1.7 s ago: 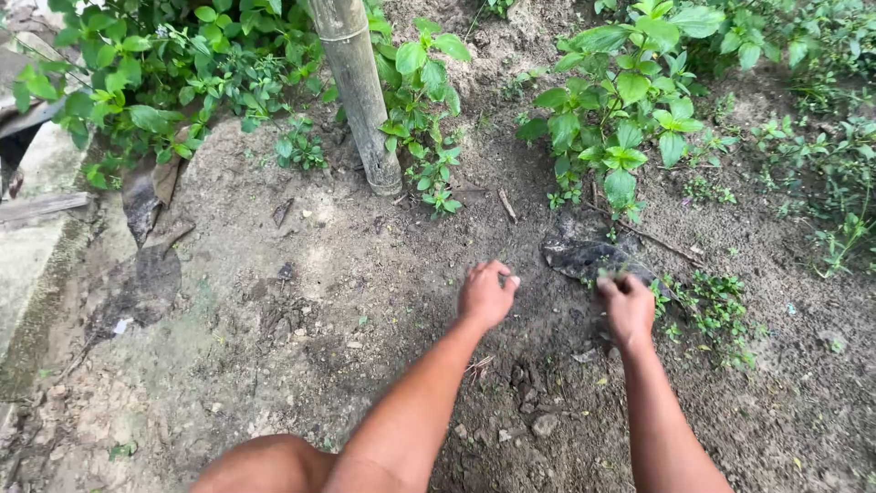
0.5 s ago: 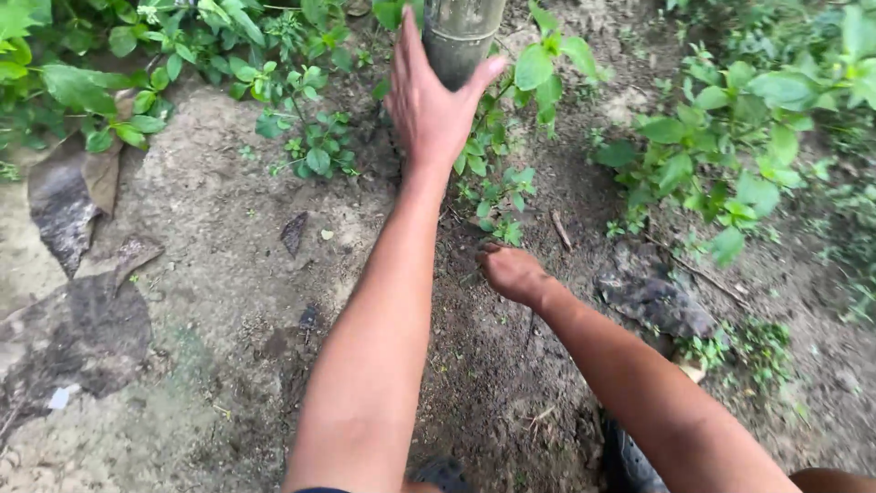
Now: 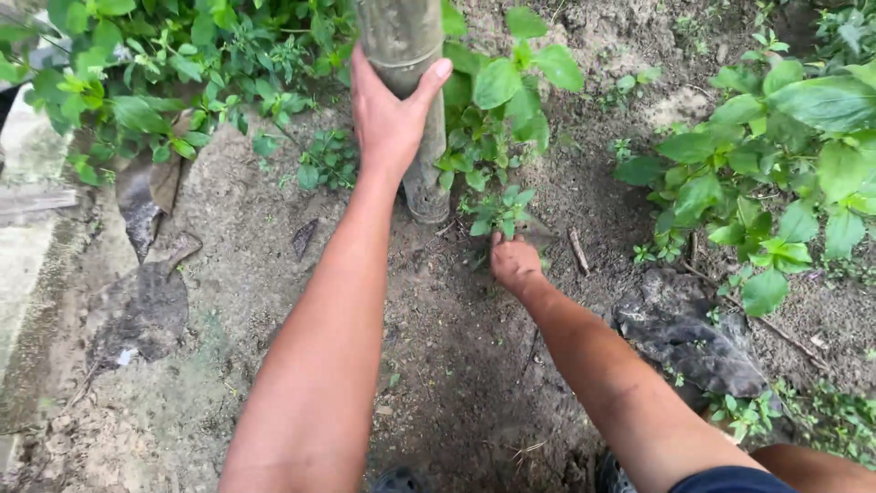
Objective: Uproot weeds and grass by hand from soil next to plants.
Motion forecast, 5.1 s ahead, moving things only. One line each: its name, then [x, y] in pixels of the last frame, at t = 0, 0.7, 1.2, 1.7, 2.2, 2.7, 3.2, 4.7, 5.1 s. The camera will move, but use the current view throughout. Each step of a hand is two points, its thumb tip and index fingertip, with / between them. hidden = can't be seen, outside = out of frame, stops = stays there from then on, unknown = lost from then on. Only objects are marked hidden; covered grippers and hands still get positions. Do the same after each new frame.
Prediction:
left hand: [453, 70]/[370, 32] outside outside outside outside [442, 5]/outside [447, 6]/outside unknown
right hand: [496, 249]/[500, 239] [470, 218]/[472, 210] [492, 236]/[497, 250] [468, 223]/[464, 211] [480, 222]/[483, 232] [495, 191]/[499, 182] [480, 229]/[487, 232] [644, 250]/[642, 252] [670, 270]/[670, 274]

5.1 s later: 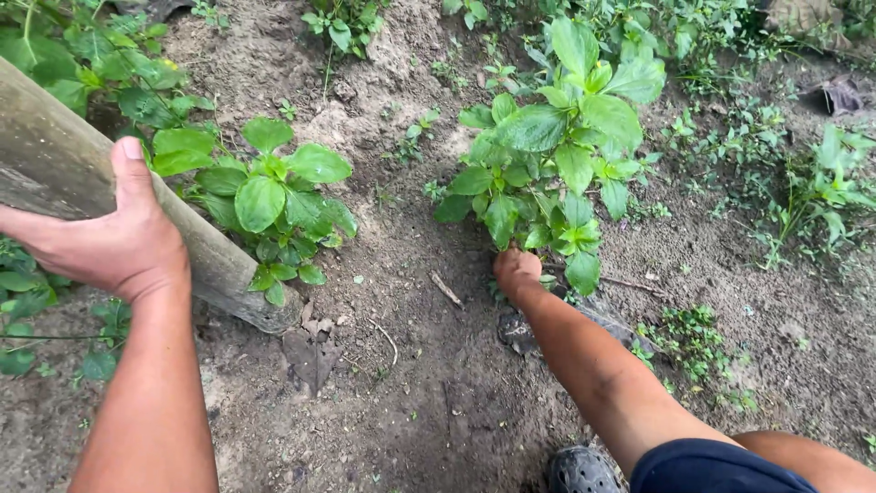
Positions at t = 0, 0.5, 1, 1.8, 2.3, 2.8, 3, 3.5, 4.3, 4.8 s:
bunch of leafy green weeds with roots: [547, 164] [550, 149] [613, 253] [593, 274] [530, 227] [537, 268] [541, 273] [557, 264] [570, 272] [599, 199]
left hand: [141, 183]/outside [142, 180]/outside [133, 180]/[42, 198] [129, 170]/[9, 183] [128, 208]/outside [109, 205]/outside [109, 201]/outside [82, 201]/[57, 217] [73, 179]/[64, 211] [79, 210]/[77, 224]
right hand: [503, 257]/[505, 259] [481, 221]/[485, 220] [504, 199]/[509, 197] [459, 260]/[460, 259] [416, 241]/[412, 228] [428, 231]/[433, 239] [431, 229]/[432, 224] [462, 204]/[462, 204] [465, 200]/[470, 204] [492, 152]/[497, 146]

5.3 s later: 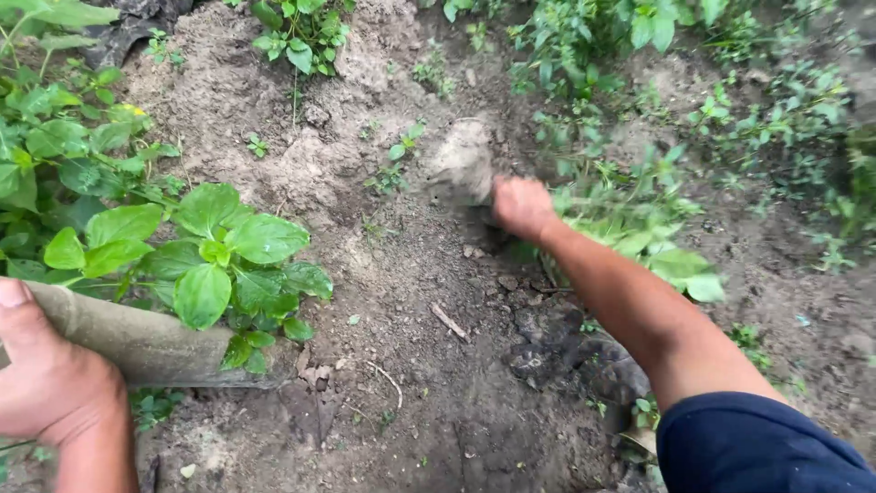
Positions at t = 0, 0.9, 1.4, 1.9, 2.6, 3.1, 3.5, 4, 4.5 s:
bunch of leafy green weeds with roots: [616, 226] [633, 219] [608, 181] [617, 208] [482, 237] [475, 254] [482, 238] [506, 241] [524, 200]
right hand: [499, 193]/[502, 197] [524, 151]/[527, 163] [498, 127]/[499, 120] [523, 133]/[524, 139] [362, 245]/[351, 229] [339, 247]/[354, 260] [358, 222]/[362, 218] [371, 237]/[374, 234] [406, 155]/[411, 150]

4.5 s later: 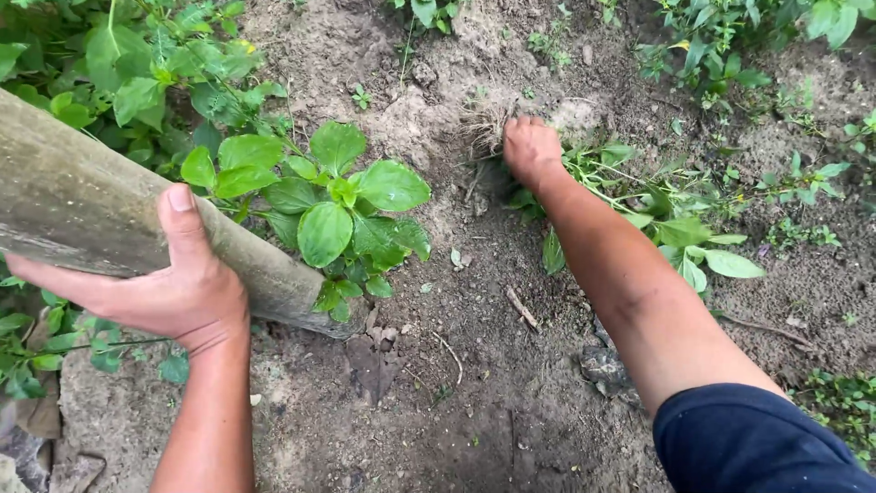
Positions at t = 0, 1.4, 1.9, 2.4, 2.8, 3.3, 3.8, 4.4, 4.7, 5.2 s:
bunch of leafy green weeds with roots: [630, 205] [725, 294] [796, 308] [721, 258] [478, 230] [437, 177] [479, 204] [492, 233] [390, 165] [432, 177]
right hand: [513, 133]/[517, 129] [672, 184]/[679, 179] [726, 196]/[730, 204] [597, 228]/[595, 223] [393, 304]/[383, 296] [360, 255]/[356, 241] [385, 240]/[389, 241] [407, 295]/[402, 288] [350, 258]/[331, 246] [359, 250]/[360, 243]

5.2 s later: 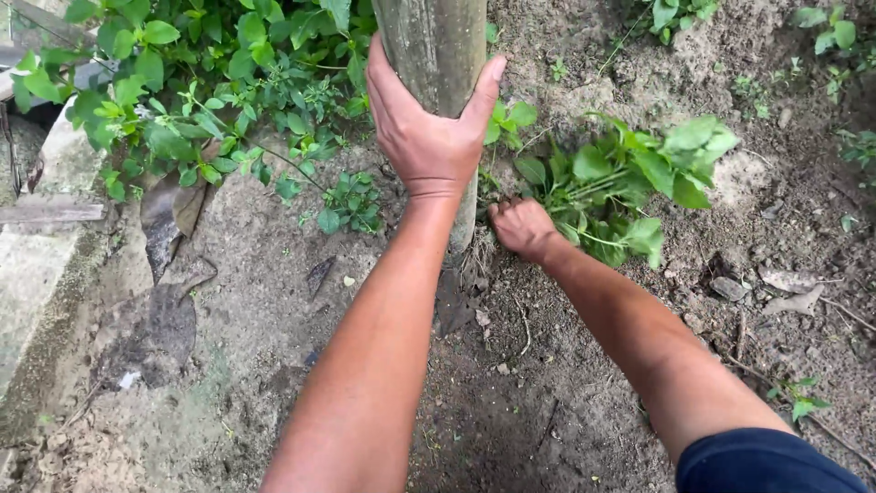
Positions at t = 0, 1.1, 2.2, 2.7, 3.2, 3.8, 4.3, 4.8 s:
bunch of leafy green weeds with roots: [602, 185] [624, 166] [543, 242] [410, 210] [430, 221] [573, 282] [430, 264] [425, 247]
left hand: [502, 65]/[377, 29] [508, 74]/[384, 42] [256, 173]/[226, 157] [129, 293]/[120, 291] [186, 279]/[171, 274] [211, 275]/[197, 275] [201, 273]/[184, 268] [192, 272]/[184, 268]
right hand: [500, 219]/[502, 214] [512, 206]/[499, 194] [442, 277]/[425, 262] [312, 223]/[306, 205] [359, 193]/[374, 196] [485, 286]/[487, 278] [339, 247]/[338, 233] [362, 198]/[377, 204]

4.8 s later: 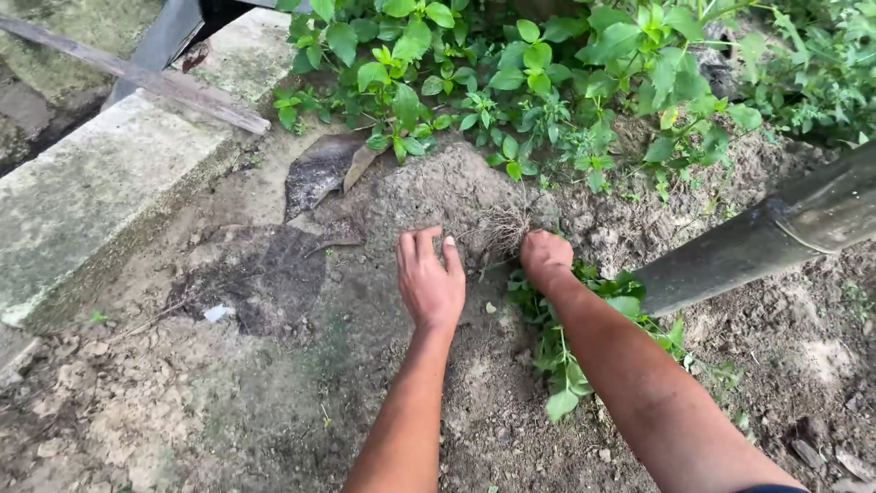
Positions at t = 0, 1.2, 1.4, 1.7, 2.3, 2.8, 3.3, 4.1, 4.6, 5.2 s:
bunch of leafy green weeds with roots: [575, 308] [559, 315] [555, 286] [560, 284] [564, 310] [571, 352] [570, 312] [721, 426] outside outside
left hand: [449, 241]/[438, 233] [437, 240]/[425, 234] [434, 235]/[422, 229] [431, 234]/[418, 227] [441, 236]/[426, 229] [434, 230]/[420, 224] [433, 231]/[421, 224] [537, 282]/[523, 273] outside outside
right hand: [533, 239]/[536, 251] [491, 270]/[489, 261] [484, 239]/[478, 228] [504, 220]/[505, 207] [528, 239]/[531, 226] [522, 286]/[519, 294] [531, 241]/[531, 248] [605, 394]/[602, 393] outside outside

